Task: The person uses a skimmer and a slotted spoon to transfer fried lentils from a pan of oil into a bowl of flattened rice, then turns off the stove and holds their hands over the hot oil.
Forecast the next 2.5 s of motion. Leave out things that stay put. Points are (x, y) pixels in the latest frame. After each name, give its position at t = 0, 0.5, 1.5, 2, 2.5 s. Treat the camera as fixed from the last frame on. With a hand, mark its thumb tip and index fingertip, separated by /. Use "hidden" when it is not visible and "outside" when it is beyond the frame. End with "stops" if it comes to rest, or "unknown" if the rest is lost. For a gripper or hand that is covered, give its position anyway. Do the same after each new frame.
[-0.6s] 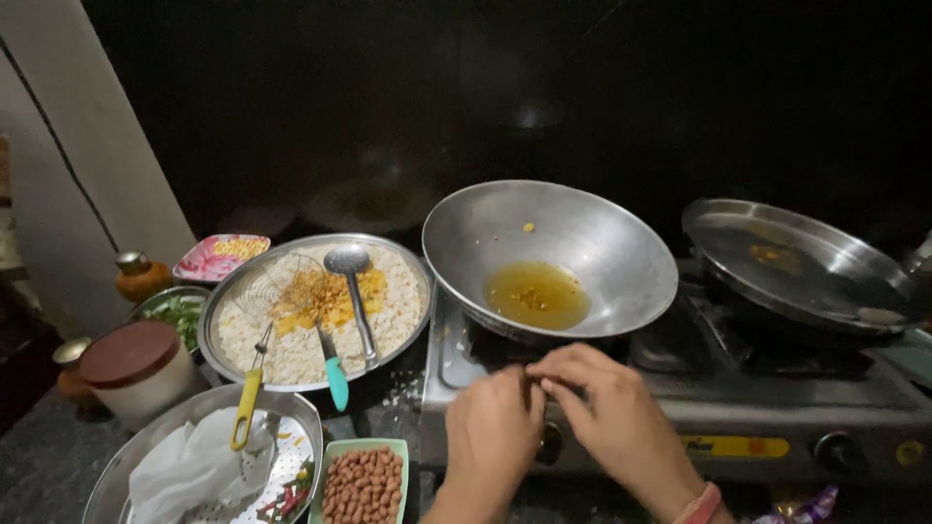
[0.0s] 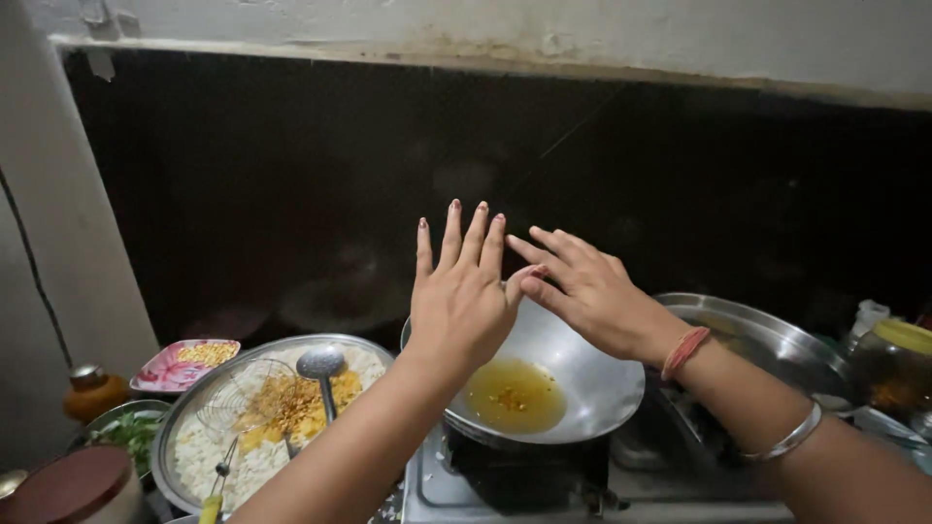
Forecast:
left hand: (533, 269)/(496, 213) (523, 275)/(505, 217) (474, 317)/(481, 266) (458, 297)/(464, 245) (335, 305)/(324, 265)
right hand: (526, 284)/(516, 235) (526, 283)/(512, 252) (466, 322)/(460, 308) (453, 303)/(447, 309) (328, 300)/(342, 280)

